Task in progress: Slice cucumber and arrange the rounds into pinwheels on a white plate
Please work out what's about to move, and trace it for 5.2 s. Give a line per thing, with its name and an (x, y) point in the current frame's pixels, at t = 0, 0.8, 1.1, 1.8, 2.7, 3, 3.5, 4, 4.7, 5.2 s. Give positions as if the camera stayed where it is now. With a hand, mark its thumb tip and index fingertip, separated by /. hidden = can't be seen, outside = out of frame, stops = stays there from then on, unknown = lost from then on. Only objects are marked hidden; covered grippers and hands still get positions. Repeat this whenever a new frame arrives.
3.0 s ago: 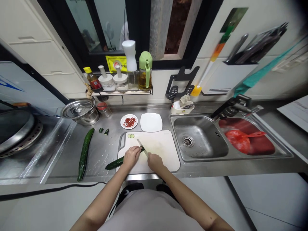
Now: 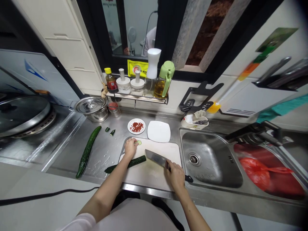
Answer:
kitchen knife with black handle: (160, 160) (159, 153) (151, 159) (148, 160) (148, 162) (148, 163) (147, 162) (147, 161) (153, 159) (158, 157)
left hand: (137, 143)/(136, 142) (141, 156)/(142, 156) (143, 160)/(145, 158) (143, 160)/(145, 159) (143, 160)/(144, 159) (143, 160)/(145, 159) (143, 160)/(145, 159) (143, 159)/(145, 159) (142, 156)/(144, 155) (144, 147)/(145, 145)
right hand: (169, 167)/(167, 161) (161, 160)/(160, 162) (155, 165)/(154, 164) (153, 169)/(151, 167) (153, 173)/(151, 170) (152, 173)/(151, 171) (153, 173)/(151, 171) (153, 171)/(150, 169) (160, 167)/(157, 164) (164, 163)/(162, 154)

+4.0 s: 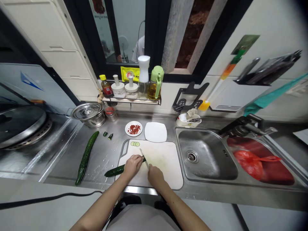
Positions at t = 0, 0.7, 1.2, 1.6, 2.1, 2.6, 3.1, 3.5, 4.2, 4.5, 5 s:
kitchen knife with black handle: (146, 161) (152, 158) (156, 156) (157, 158) (157, 158) (159, 161) (159, 159) (154, 156) (150, 160) (148, 160) (146, 161)
thin cucumber round: hidden hidden (148, 150) (148, 153) (138, 146) stops
left hand: (142, 160)/(144, 160) (140, 157)/(142, 156) (142, 148)/(143, 146) (146, 153)/(147, 151) (137, 146)/(137, 146) (137, 144)/(137, 143) (138, 154)/(138, 153) (141, 164)/(142, 158) stops
right hand: (152, 170)/(149, 169) (159, 165)/(156, 163) (162, 161)/(160, 153) (162, 162)/(160, 155) (166, 164)/(164, 157) (168, 168)/(166, 162) (165, 165)/(164, 164) (157, 162)/(157, 164) (153, 165)/(153, 167) (151, 167)/(152, 167) (150, 168)/(149, 169)

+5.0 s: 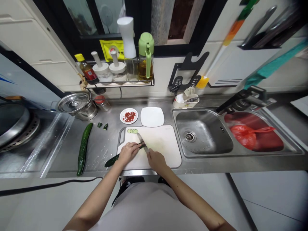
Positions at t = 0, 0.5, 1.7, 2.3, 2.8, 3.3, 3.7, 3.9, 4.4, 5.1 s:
kitchen knife with black handle: (145, 146) (145, 147) (144, 147) (144, 148) (144, 147) (150, 145) (154, 144) (156, 147) (157, 150) (156, 145)
thin cucumber round: hidden hidden hidden hidden hidden (147, 142) (149, 140) (148, 143) (149, 145) (139, 131)
left hand: (138, 148)/(141, 145) (139, 148)/(141, 145) (138, 148)/(141, 145) (139, 147)/(142, 144) (139, 147)/(142, 144) (138, 148)/(139, 143) (133, 138)/(135, 135) (144, 142)/(145, 139) (147, 142)/(149, 142) (137, 130)/(138, 130)
right hand: (149, 152)/(149, 153) (148, 155)/(148, 154) (148, 154)/(148, 153) (149, 155)/(148, 154) (149, 154)/(147, 153) (158, 151)/(155, 149) (165, 147)/(160, 140) (164, 149)/(159, 142) (166, 151)/(160, 145) (165, 148)/(162, 143)

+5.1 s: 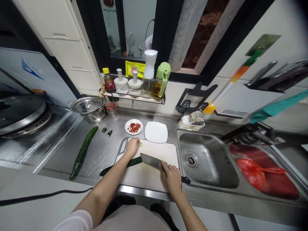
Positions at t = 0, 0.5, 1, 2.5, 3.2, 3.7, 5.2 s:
kitchen knife with black handle: (155, 163) (155, 163) (156, 163) (149, 161) (143, 161) stops
left hand: (139, 143)/(139, 143) (138, 145)/(140, 144) (138, 144)/(141, 143) (140, 163)/(141, 160) (139, 160)/(140, 159) stops
right hand: (164, 169)/(162, 161) (165, 169)/(161, 162) (165, 170)/(162, 162) (152, 169)/(152, 169) (147, 171)/(146, 170) stops

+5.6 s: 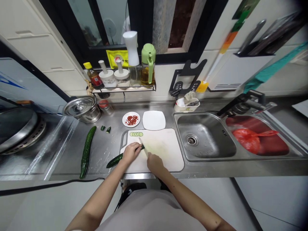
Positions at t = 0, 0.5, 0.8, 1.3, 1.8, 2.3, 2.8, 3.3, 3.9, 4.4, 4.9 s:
kitchen knife with black handle: (145, 150) (144, 149) (145, 149) (153, 143) (157, 146) (159, 150) (159, 149) (158, 149) (159, 150) (158, 143) (157, 144)
thin cucumber round: hidden hidden hidden hidden (148, 144) (147, 140) (144, 135) stops
left hand: (141, 147)/(142, 147) (141, 147)/(143, 147) (141, 147)/(143, 147) (137, 143)/(139, 142) (148, 142)/(148, 140) (145, 138)/(146, 139) (142, 134)/(144, 131) (142, 133)/(143, 133) (142, 133)/(143, 133) (133, 143)/(134, 142) (138, 149)/(139, 146)
right hand: (150, 158)/(148, 157) (149, 158)/(147, 156) (150, 157)/(148, 156) (164, 150)/(159, 146) (166, 149)/(160, 142) (169, 152)/(164, 146) (169, 153)/(165, 146) (168, 153)/(164, 147) (168, 153)/(165, 148) (166, 150)/(163, 145) (161, 151)/(160, 152)

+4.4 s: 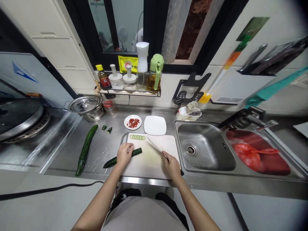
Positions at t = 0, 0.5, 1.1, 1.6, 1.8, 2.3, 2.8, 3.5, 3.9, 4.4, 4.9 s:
kitchen knife with black handle: (157, 149) (157, 149) (149, 154) (146, 153) (145, 153) stops
left hand: (133, 146)/(134, 145) (136, 152)/(138, 150) (139, 155)/(141, 149) (139, 153)/(142, 151) stops
right hand: (165, 156)/(162, 151) (159, 157)/(158, 157) (152, 160)/(152, 160) (149, 160)/(149, 159) (148, 159)/(148, 159) (148, 162)/(147, 161) (149, 164)/(147, 162) (148, 163)/(147, 162) stops

